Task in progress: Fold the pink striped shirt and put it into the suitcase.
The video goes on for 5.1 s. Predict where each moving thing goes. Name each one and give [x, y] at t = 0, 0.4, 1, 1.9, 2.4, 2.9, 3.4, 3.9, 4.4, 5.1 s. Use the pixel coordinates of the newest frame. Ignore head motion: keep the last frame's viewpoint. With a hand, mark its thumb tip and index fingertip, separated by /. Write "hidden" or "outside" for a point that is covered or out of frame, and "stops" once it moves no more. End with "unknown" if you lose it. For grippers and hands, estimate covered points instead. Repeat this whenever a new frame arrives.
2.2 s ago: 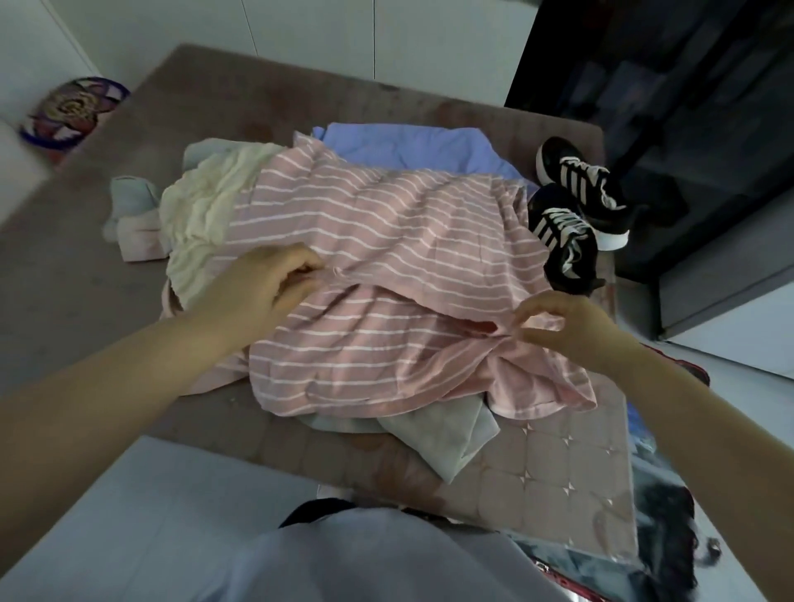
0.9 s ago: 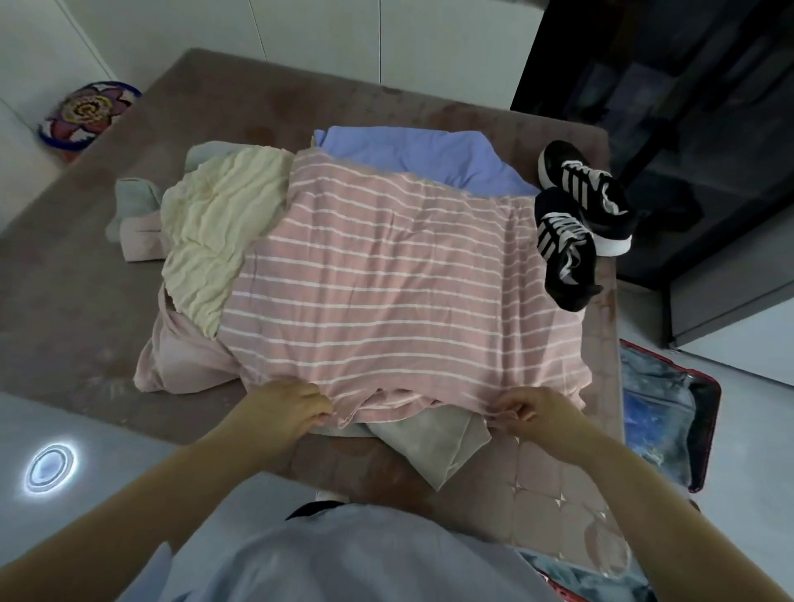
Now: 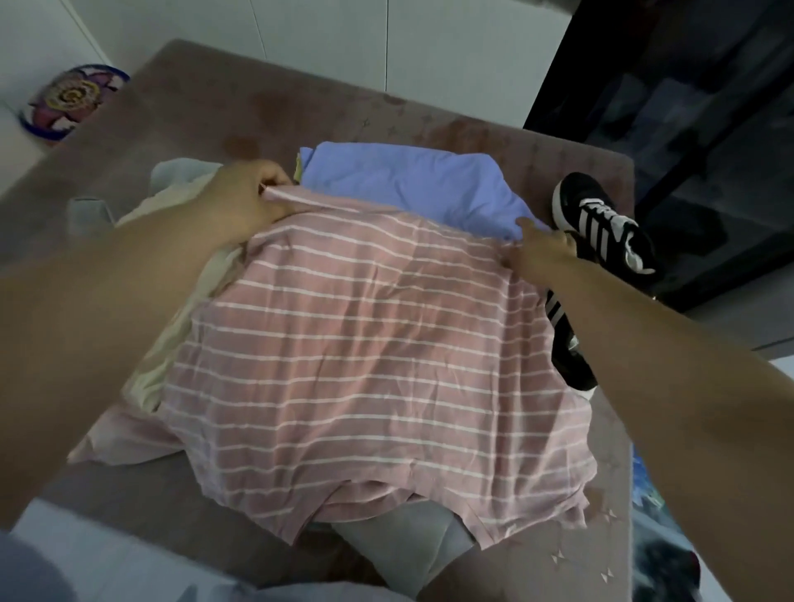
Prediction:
pink striped shirt: [385, 360] [380, 329] [361, 351] [358, 365] [338, 382] [344, 401] [437, 384] [474, 370] [485, 377] [480, 361]
left hand: [297, 199]/[291, 190] [243, 152]/[228, 150] [266, 176]/[240, 157] [209, 458]/[200, 480] [178, 479]/[187, 479] [138, 414]/[130, 336] [329, 267]/[361, 234] [508, 189]/[510, 186] [449, 230]/[420, 232] [432, 198]/[424, 197]
right hand: [500, 252]/[519, 226] [561, 223]/[585, 213] [404, 325]/[409, 291] [259, 485]/[253, 414] [170, 534]/[197, 424] [277, 448]/[250, 480] [485, 457]/[471, 432] [572, 467]/[548, 458] [606, 478]/[596, 517] [580, 444]/[581, 448]

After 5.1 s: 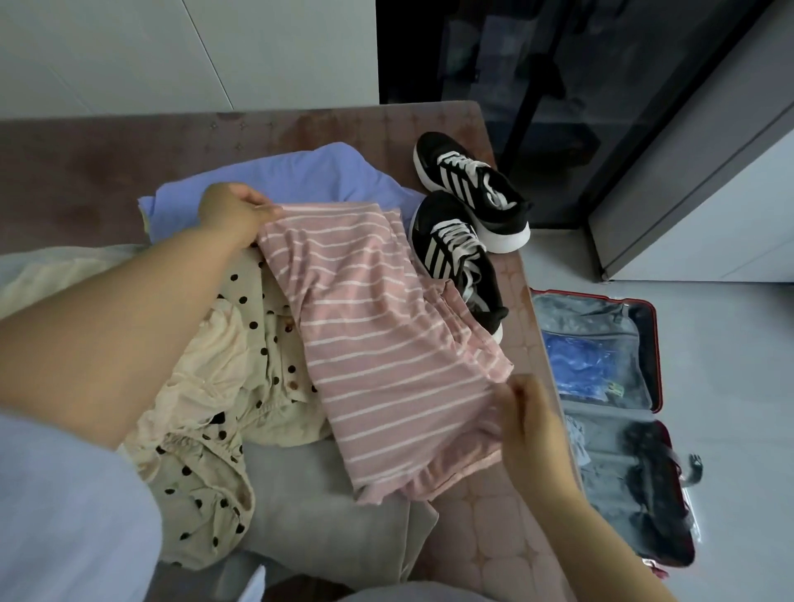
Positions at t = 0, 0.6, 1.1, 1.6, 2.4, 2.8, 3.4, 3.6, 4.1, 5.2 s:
pink striped shirt: [385, 348] [397, 350] [376, 351] [386, 359] [388, 340] [378, 348] [384, 349] [387, 351] [392, 344] [423, 431]
left hand: [285, 207]/[277, 209] [371, 281]/[360, 277] [381, 476]/[375, 483] [424, 472]/[422, 462] [282, 224]/[279, 233] [251, 232]/[240, 247] [329, 196]/[334, 188] [358, 215]/[368, 200] [310, 207]/[302, 188] [372, 411]/[358, 357]
right hand: [494, 388]/[494, 392] [500, 391]/[513, 374] [443, 346]/[448, 357] [480, 359]/[485, 358] [411, 446]/[384, 411] [432, 476]/[390, 451] [419, 315]/[427, 259] [398, 255]/[376, 127] [426, 233]/[415, 189] [492, 482]/[487, 483]

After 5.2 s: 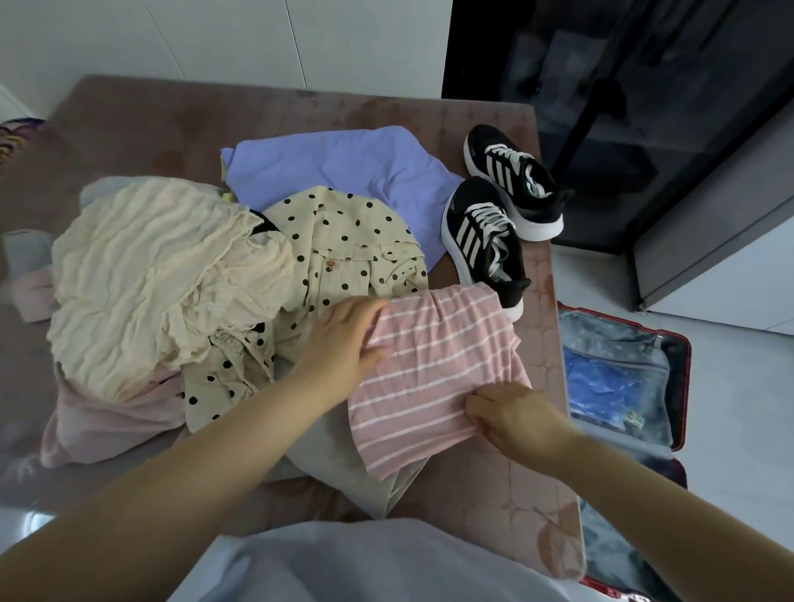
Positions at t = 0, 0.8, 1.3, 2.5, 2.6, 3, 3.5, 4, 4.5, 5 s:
pink striped shirt: [432, 372] [439, 381] [437, 383] [464, 436] [473, 471] outside outside [692, 518] [626, 482] [627, 479]
left hand: [389, 346]/[385, 299] [358, 316]/[349, 334] [388, 305]/[372, 269] [425, 429]/[405, 411] [430, 464]/[410, 445] outside/[547, 568] outside/[766, 598] [671, 524]/[662, 483] [607, 487]/[596, 457] [609, 489]/[606, 468]
right hand: [488, 430]/[482, 430] [481, 321]/[503, 319] [474, 355]/[508, 339] [520, 432]/[521, 424] [535, 473]/[538, 451] outside outside [725, 520]/[714, 512] [658, 486]/[660, 478] [626, 503]/[628, 479]

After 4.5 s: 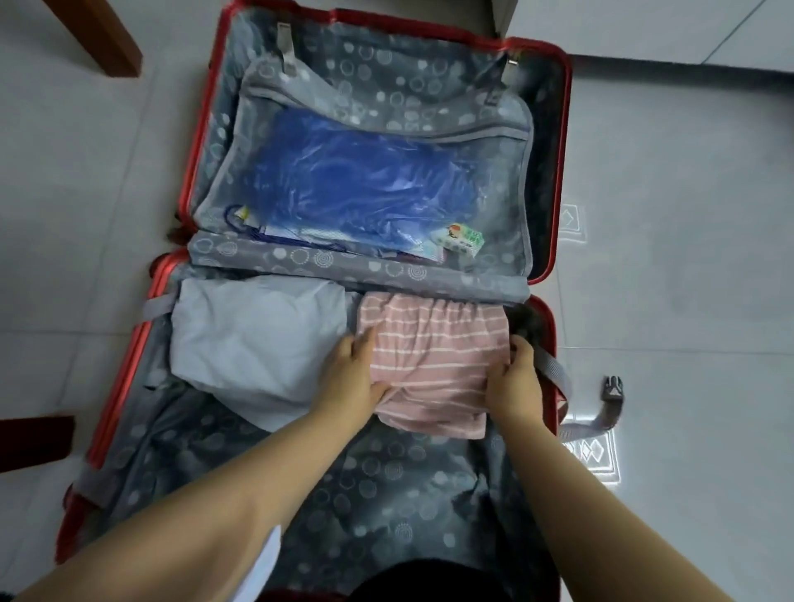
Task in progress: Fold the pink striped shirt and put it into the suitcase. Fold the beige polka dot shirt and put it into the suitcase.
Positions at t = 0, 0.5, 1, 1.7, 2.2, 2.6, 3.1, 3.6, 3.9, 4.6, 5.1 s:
pink striped shirt: [434, 362] [428, 355] [397, 361] stops
left hand: [393, 380]/[374, 323] [388, 384]/[392, 340] unknown
right hand: [498, 358]/[507, 341] [424, 407]/[437, 354] unknown

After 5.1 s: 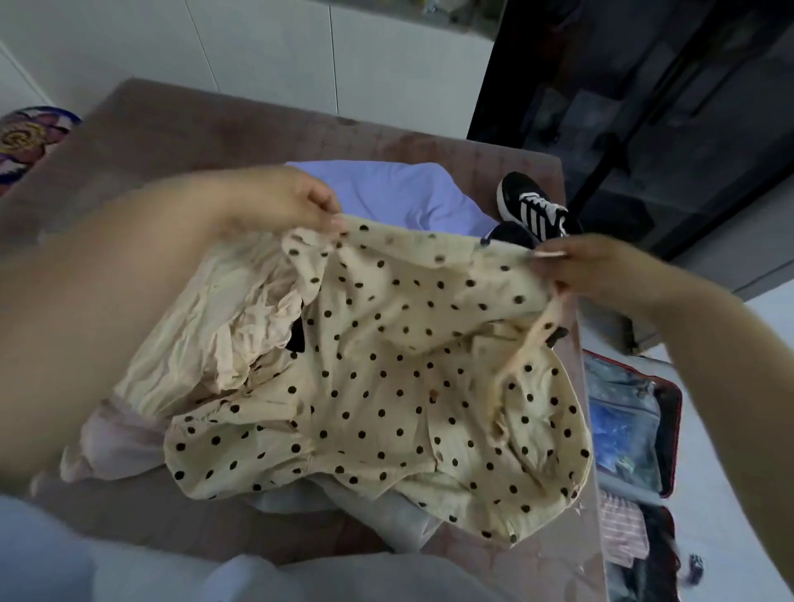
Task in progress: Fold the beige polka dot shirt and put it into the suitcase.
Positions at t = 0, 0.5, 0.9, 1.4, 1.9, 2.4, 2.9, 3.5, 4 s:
beige polka dot shirt: [409, 379] [416, 374] [432, 375] [432, 372] [433, 380] [437, 379] [464, 384] [466, 371] [428, 390]
left hand: [349, 232]/[338, 238] [360, 178]/[348, 151] [306, 416]/[309, 383] [258, 472]/[237, 406] [212, 450]/[218, 441] [234, 430]/[232, 429] [329, 394]/[337, 379] [350, 350]/[340, 316] [312, 411]/[329, 372]
right hand: [512, 259]/[523, 284] [483, 283]/[500, 248] [525, 355]/[521, 344] [496, 344]/[503, 313] [288, 486]/[279, 467] [295, 528]/[310, 520] [394, 428]/[418, 379] [380, 488]/[372, 435] [562, 453]/[600, 443]

